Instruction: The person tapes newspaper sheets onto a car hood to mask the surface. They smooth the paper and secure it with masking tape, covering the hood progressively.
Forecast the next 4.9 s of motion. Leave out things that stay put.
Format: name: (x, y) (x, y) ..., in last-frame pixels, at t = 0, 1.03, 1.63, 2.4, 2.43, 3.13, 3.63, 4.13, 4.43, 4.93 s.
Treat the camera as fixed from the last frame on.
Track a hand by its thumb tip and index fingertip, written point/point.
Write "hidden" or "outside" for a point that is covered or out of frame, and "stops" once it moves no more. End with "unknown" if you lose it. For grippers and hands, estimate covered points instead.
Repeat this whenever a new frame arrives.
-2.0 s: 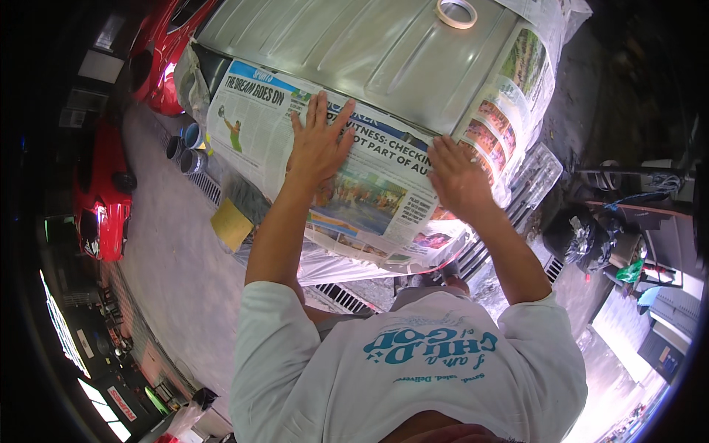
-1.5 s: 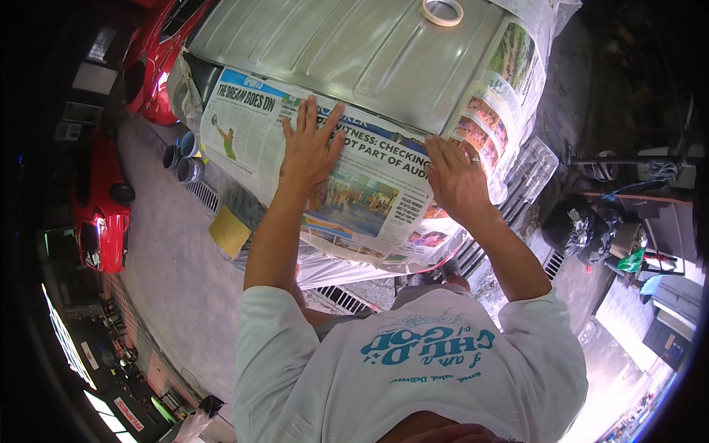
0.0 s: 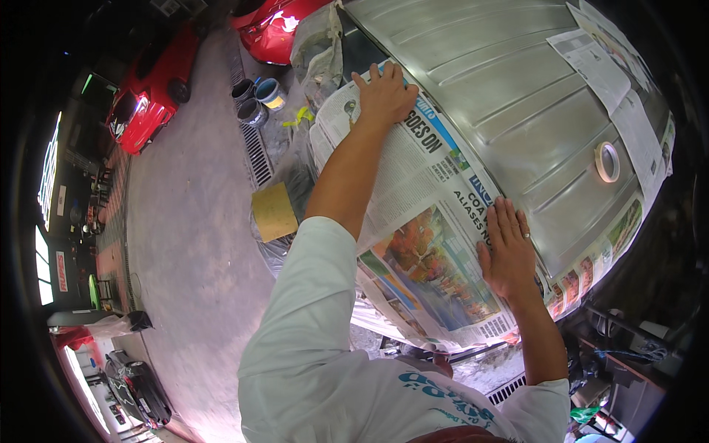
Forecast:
left hand: (409, 86)/(394, 68) (401, 96)/(401, 73) (408, 96)/(404, 72) (412, 101)/(405, 78) (412, 102)/(405, 79) (417, 99)/(409, 77) (415, 97)/(410, 77) (405, 93)/(405, 67) (413, 95)/(400, 68) (392, 104)/(371, 79)
right hand: (483, 244)/(493, 207) (484, 245)/(493, 211) (473, 105)/(473, 96) (423, 82)/(434, 80) (422, 81)/(433, 80) (411, 66)/(424, 61) (412, 59)/(424, 63) (406, 131)/(420, 100) (411, 178)/(428, 141) (458, 240)/(474, 203)

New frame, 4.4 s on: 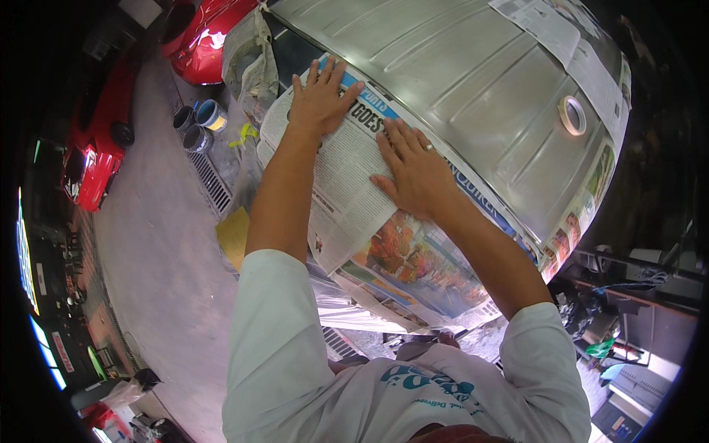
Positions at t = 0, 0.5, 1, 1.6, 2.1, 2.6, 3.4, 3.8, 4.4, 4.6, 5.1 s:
newspaper sheet with blue masthead: (382, 199) (387, 205) (389, 212) (397, 216) (400, 228) (396, 223) (395, 231) (399, 219) (393, 211) (393, 205) (384, 200)
left hand: (358, 87)/(340, 61) (338, 101)/(311, 80) (408, 237)/(373, 206) (379, 348)/(334, 341) (386, 356)/(347, 355) (404, 357)/(365, 360) (341, 349)/(314, 344) (420, 217)/(401, 186) (443, 157)/(422, 124) (443, 158)/(422, 125) (381, 94)/(356, 75)
right hand: (375, 176)/(384, 133) (438, 228)/(447, 187) (430, 214)/(436, 175) (432, 280)/(434, 248) (487, 261)/(500, 227) (484, 263)/(491, 230) (530, 304)/(531, 296) (507, 314)/(506, 308) (485, 194)/(486, 164) (452, 200)/(451, 163) (456, 230)/(459, 191)

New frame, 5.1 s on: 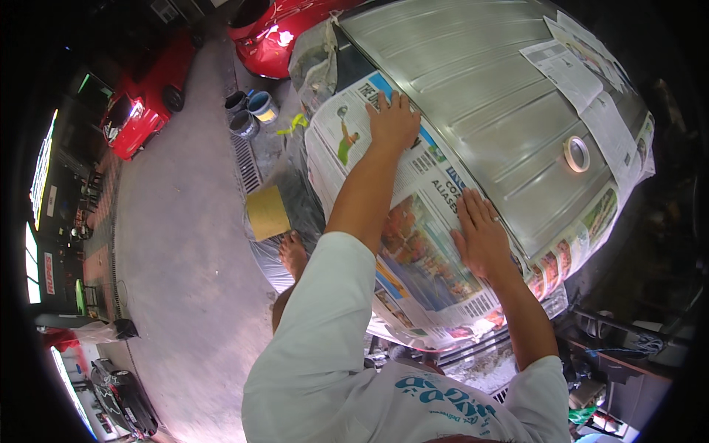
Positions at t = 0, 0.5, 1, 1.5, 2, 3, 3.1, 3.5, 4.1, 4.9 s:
left hand: (416, 111)/(399, 92) (405, 99)/(390, 79) (396, 89)/(381, 73) (393, 89)/(377, 71) (394, 87)/(378, 70) (395, 87)/(379, 70) (395, 87)/(380, 70) (396, 88)/(386, 73) (396, 89)/(382, 73) (392, 88)/(377, 71)

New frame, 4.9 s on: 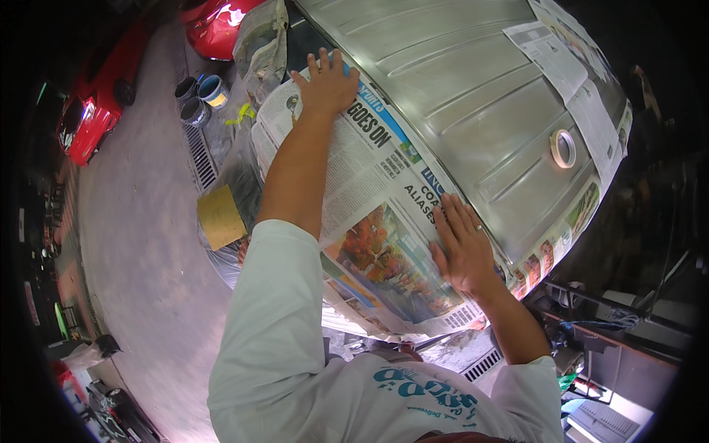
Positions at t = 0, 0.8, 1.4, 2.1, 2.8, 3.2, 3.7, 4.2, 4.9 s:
masking tape roll: (563, 148) (563, 148) (556, 141) (544, 277) (479, 374) (488, 380) (465, 376) (456, 413) (511, 358)
newspaper sheet with blue masthead: (366, 199) (385, 221) (390, 227) stops
left hand: (352, 70)/(333, 50) (282, 308)/(240, 284) (280, 342)/(247, 329) (304, 343)/(278, 328) (457, 363)/(456, 345) (473, 379)/(464, 362) (459, 373)/(454, 372) (396, 348)/(382, 351) (457, 356)/(453, 356)
right hand: (437, 244)/(440, 209) (423, 239)/(426, 214) (534, 151)/(544, 125) (541, 287)/(573, 253) (480, 376)/(503, 344) (482, 383)/(509, 356) (466, 377)/(456, 359) (451, 413)/(446, 403) (469, 367)/(472, 376)

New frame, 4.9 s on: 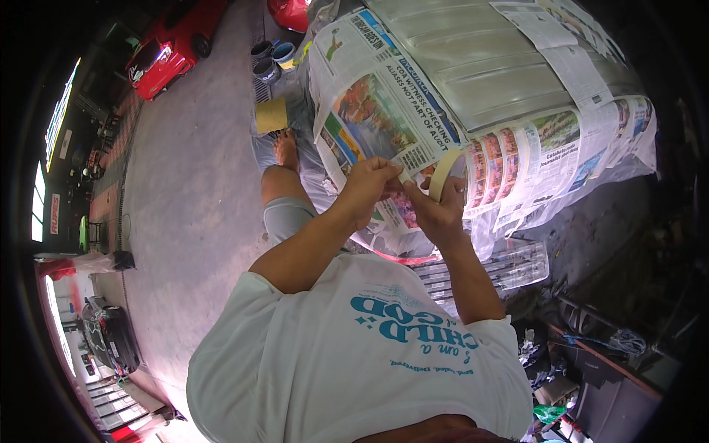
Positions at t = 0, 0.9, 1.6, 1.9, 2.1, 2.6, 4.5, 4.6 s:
masking tape roll: (448, 175) (500, 214) (452, 44) (434, 34) (431, 38) (428, 40) (532, 263) (532, 264)
newspaper sheet with blue masthead: (377, 96) (386, 110) (381, 102) stops
short strip of masking tape: (405, 177) hidden (419, 53) (404, 47) (403, 51) (403, 57) hidden hidden
left hand: (398, 165)/(397, 171) (408, 45)/(394, 30) (407, 59)/(396, 36) (400, 60)/(399, 44) (398, 60)/(398, 44) (398, 57)/(398, 42) (441, 160)/(454, 141) (440, 162)/(454, 142)
right hand: (413, 193)/(408, 184) (471, 207)/(474, 199) (421, 60)/(419, 52) (409, 53)/(406, 46) (410, 57)/(406, 51) (411, 62)/(406, 58) (519, 264)/(549, 254) (519, 265)/(549, 255)

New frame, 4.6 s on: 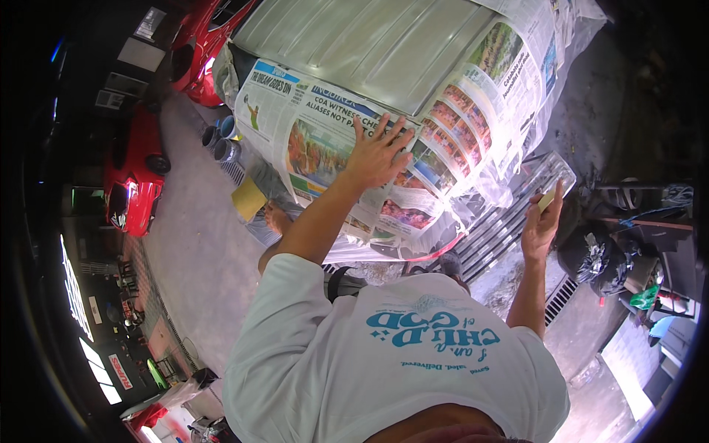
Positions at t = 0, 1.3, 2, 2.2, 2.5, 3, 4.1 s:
masking tape roll: (548, 198) (493, 208) (495, 211) (489, 209) (474, 217) (448, 250) (467, 213)
newspaper sheet with blue masthead: (316, 133) (320, 147) stops
short strip of masking tape: hidden hidden hidden hidden hidden (436, 239) (421, 236)
left hand: (407, 155)/(408, 128) (368, 182)/(357, 158) (389, 202)/(387, 191) (385, 202)/(385, 196) (462, 223)/(459, 198) (433, 230)/(430, 232) (415, 223)/(416, 230)
right hand: (537, 206)/(560, 179) (494, 218)/(518, 183) (499, 222)/(521, 186) (495, 222)/(516, 182) (483, 226)/(500, 183) (448, 244)/(439, 248) (443, 244)/(433, 240)

